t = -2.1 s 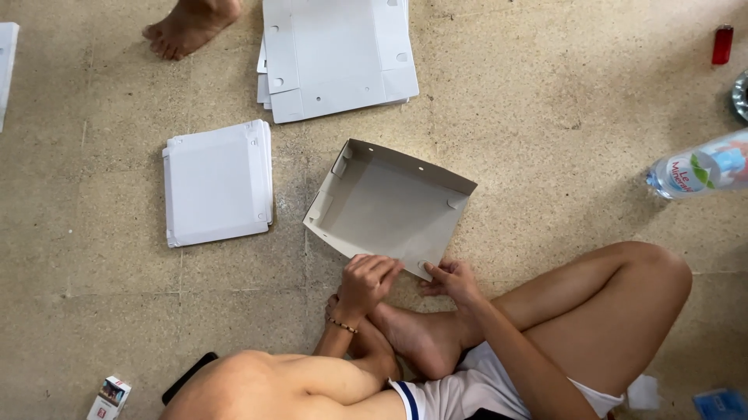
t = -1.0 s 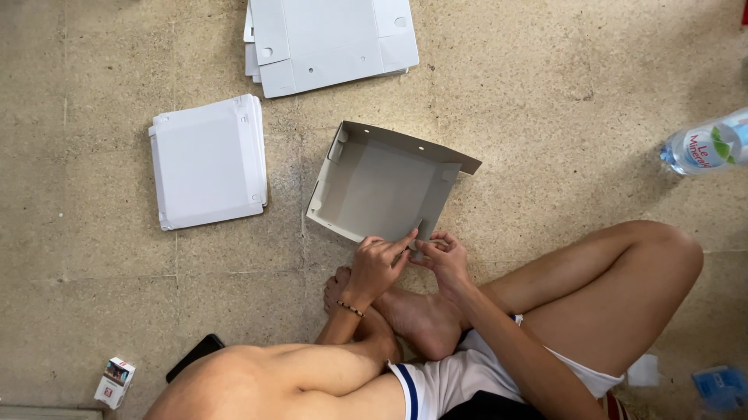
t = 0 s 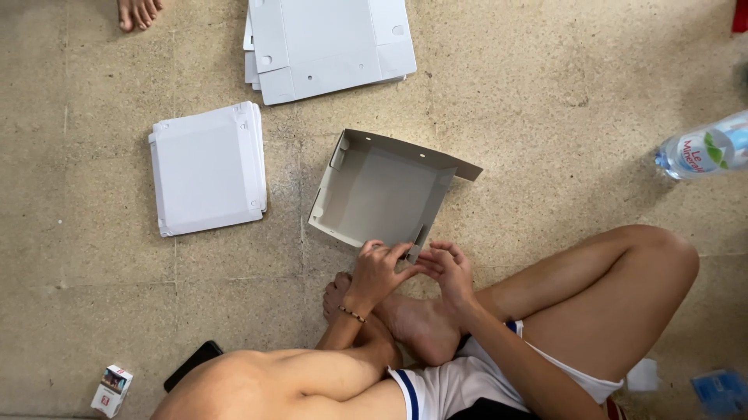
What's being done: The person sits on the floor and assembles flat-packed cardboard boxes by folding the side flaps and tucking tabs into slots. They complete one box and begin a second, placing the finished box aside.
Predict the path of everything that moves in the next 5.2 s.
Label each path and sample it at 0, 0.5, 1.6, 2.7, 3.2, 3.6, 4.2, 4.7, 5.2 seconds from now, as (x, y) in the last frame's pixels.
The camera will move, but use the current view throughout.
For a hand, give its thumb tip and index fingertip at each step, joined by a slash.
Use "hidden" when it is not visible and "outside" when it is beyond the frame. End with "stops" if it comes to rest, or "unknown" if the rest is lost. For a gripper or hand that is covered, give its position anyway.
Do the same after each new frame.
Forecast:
deep cardboard box with holes: (385, 196) (378, 181) (379, 190) (378, 196) (376, 196) (377, 197) (380, 202) (380, 203) (385, 198)
left hand: (423, 266)/(411, 246) (366, 248)/(371, 245) (420, 264)/(428, 257) (410, 235)/(415, 230) (412, 239)/(427, 229) (414, 241)/(429, 232) (423, 255)/(432, 237) (419, 258)/(420, 244) (415, 251)/(416, 250)
right hand: (435, 249)/(434, 246) (466, 235)/(490, 212) (440, 236)/(447, 236) (427, 247)/(430, 253) (432, 242)/(433, 250) (429, 244)/(431, 253) (430, 244)/(430, 252) (430, 251)/(428, 238) (424, 251)/(431, 250)

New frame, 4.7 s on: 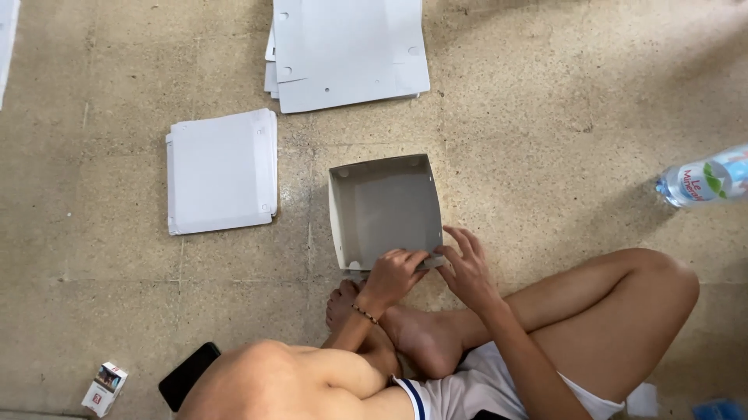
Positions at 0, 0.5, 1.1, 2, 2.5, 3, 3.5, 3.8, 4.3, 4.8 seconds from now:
deep cardboard box with holes: (386, 213) (391, 209) (411, 202) (467, 169) (564, 78) stops
shallow white and grey cardboard lid: (221, 173) (221, 173) (221, 173) (221, 173) (221, 173) (193, 198) (374, 186) (449, 211) (444, 205) (442, 208)
left hand: (425, 268)/(427, 254) (422, 261)/(422, 261) (396, 258)/(384, 227) (325, 251)/(318, 229) (214, 224)/(225, 222) (174, 240)/(168, 229) (300, 252)/(299, 242) (382, 238)/(375, 239) (427, 246)/(417, 215) (430, 253)/(415, 220)
right hand: (437, 262)/(436, 249) (430, 261)/(438, 261) (447, 257)/(445, 252) (467, 229)/(466, 225) (313, 214)/(316, 205) (328, 243)/(319, 211) (444, 179)/(467, 159) (474, 221)/(501, 204) (461, 221)/(478, 189) (446, 226)/(457, 193)

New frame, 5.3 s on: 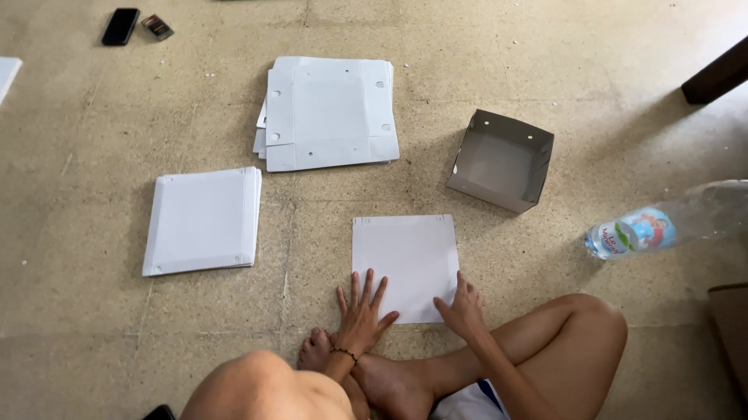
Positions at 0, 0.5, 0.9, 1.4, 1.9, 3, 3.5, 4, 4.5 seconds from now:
left hand: (398, 314)/(382, 279) (394, 321)/(379, 286) (360, 297)/(354, 271) (408, 340)/(394, 291) (398, 307)/(388, 306) (389, 304)/(375, 303) (387, 304)/(371, 295) (379, 304)/(375, 303) (390, 319)/(410, 310)
right hand: (437, 302)/(461, 275) (457, 288)/(464, 276) (394, 297)/(391, 275) (412, 329)/(407, 296) (429, 308)/(433, 305) (437, 306)/(450, 304) (434, 302)/(459, 289) (452, 301)/(458, 292) (461, 296)/(464, 285)

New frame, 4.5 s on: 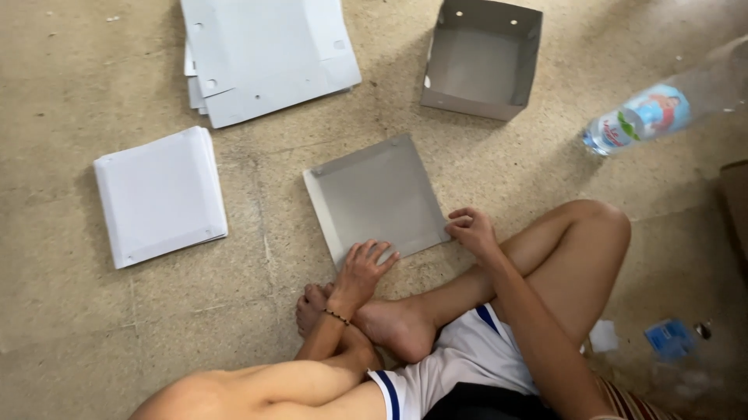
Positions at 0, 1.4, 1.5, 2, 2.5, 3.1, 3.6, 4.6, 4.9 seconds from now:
shallow white and grey cardboard lid: (376, 202) (370, 206) (368, 208) (348, 207) stops
left hand: (376, 268)/(396, 255) (388, 271)/(398, 257) (401, 269)/(399, 252) (398, 240)/(397, 241) (396, 240)/(397, 238) (397, 244)/(401, 239) (400, 245)/(404, 242) stops
right hand: (448, 230)/(450, 217) (425, 231)/(431, 223) (422, 228)/(432, 223) (418, 236)/(421, 235) (410, 246)/(410, 243) stops

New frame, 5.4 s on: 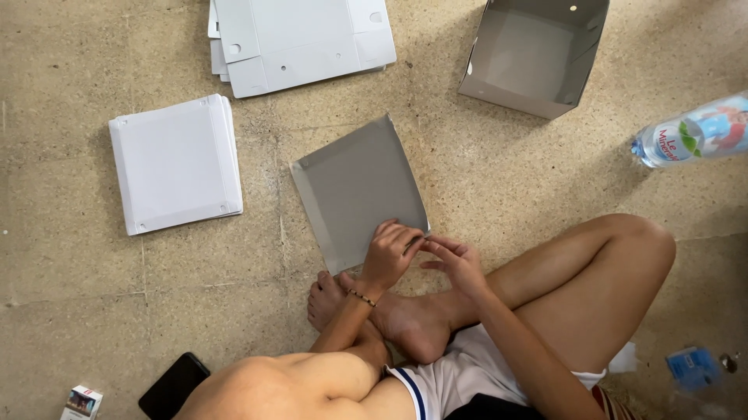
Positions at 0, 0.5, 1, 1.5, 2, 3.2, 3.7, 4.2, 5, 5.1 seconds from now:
shallow white and grey cardboard lid: (361, 194) (366, 198) (368, 200) (354, 184) (321, 182) (364, 191) (369, 187) stops
left hand: (424, 239)/(423, 235) (420, 243)/(419, 242) (419, 245)/(421, 242) (363, 248)/(369, 246) (381, 249)/(372, 229) (395, 249)/(395, 244) stops
right hand: (430, 246)/(426, 237) (433, 251)/(427, 242) (426, 246)/(426, 247) (448, 225)/(455, 211) (441, 232)/(436, 226) (410, 245)/(409, 249) stops

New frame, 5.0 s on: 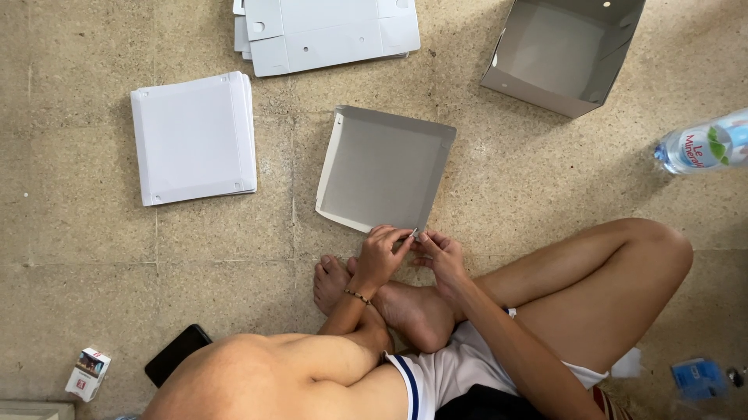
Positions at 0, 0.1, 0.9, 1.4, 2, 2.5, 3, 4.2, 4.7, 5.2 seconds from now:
shallow white and grey cardboard lid: (386, 173) (385, 172) (382, 171) (421, 166) (402, 171) (395, 181) (392, 183) (363, 187) stops
left hand: (409, 237)/(409, 231) (409, 238)/(410, 231) (416, 242)/(413, 229) (385, 232)/(392, 232) (365, 233)/(368, 226) (411, 244)/(428, 233) (420, 247)/(422, 242) (403, 231)/(411, 226) (404, 230)/(402, 230) (408, 234)/(411, 233)
right hand: (422, 235)/(416, 236) (421, 235)/(417, 236) (423, 237)/(413, 235) (470, 220)/(471, 211) (464, 215)/(465, 211) (452, 231)/(452, 221) (453, 226)/(449, 225) (415, 242)/(415, 237) stops

